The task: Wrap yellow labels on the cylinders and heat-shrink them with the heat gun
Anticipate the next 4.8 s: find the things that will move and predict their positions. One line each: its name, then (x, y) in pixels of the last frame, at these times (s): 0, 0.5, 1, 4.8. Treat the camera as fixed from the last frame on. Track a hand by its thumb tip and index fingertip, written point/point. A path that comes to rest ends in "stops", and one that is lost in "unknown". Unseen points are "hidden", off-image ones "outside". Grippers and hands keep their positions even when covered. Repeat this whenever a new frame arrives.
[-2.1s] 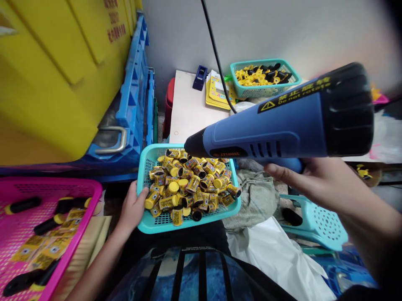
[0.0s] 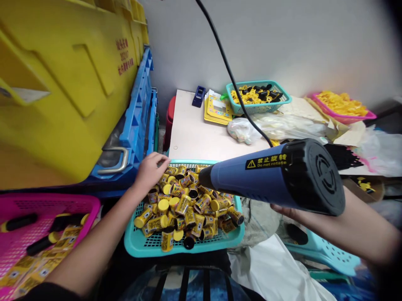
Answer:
blue heat gun: (273, 177) (247, 163) (254, 158) hidden
left hand: (170, 161)/(171, 164) (134, 193)/(136, 186) (137, 197)/(134, 186) (133, 208)/(131, 195)
right hand: (279, 205)/(273, 199) (246, 191)/(245, 184) (257, 190)/(264, 188) unknown

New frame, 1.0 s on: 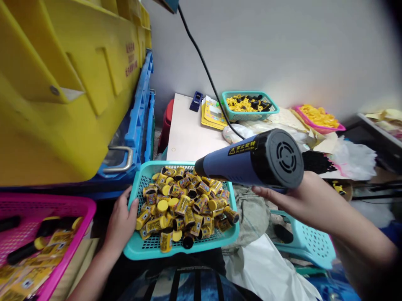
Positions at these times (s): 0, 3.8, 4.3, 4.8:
blue heat gun: (252, 161) hidden hidden outside
left hand: (136, 198)/(132, 188) (132, 209)/(129, 196) (131, 214)/(129, 200) (131, 214)/(130, 200)

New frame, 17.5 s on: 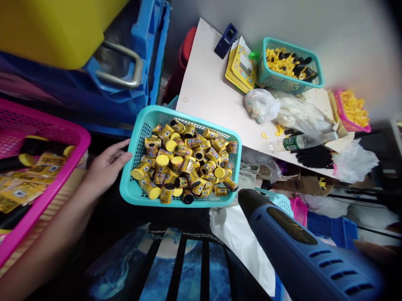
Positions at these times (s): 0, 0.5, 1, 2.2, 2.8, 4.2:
blue heat gun: hidden hidden hidden (302, 221) (291, 208) (301, 217)
teal basket of yellow-labeled cylinders: (182, 159) (181, 159) (184, 164) (184, 164) (180, 166) (185, 167)
left hand: (136, 153)/(130, 141) (133, 154)/(130, 142) (216, 161)/(219, 156) (144, 141)/(136, 127) (138, 149)/(132, 142) (208, 138)/(208, 141)

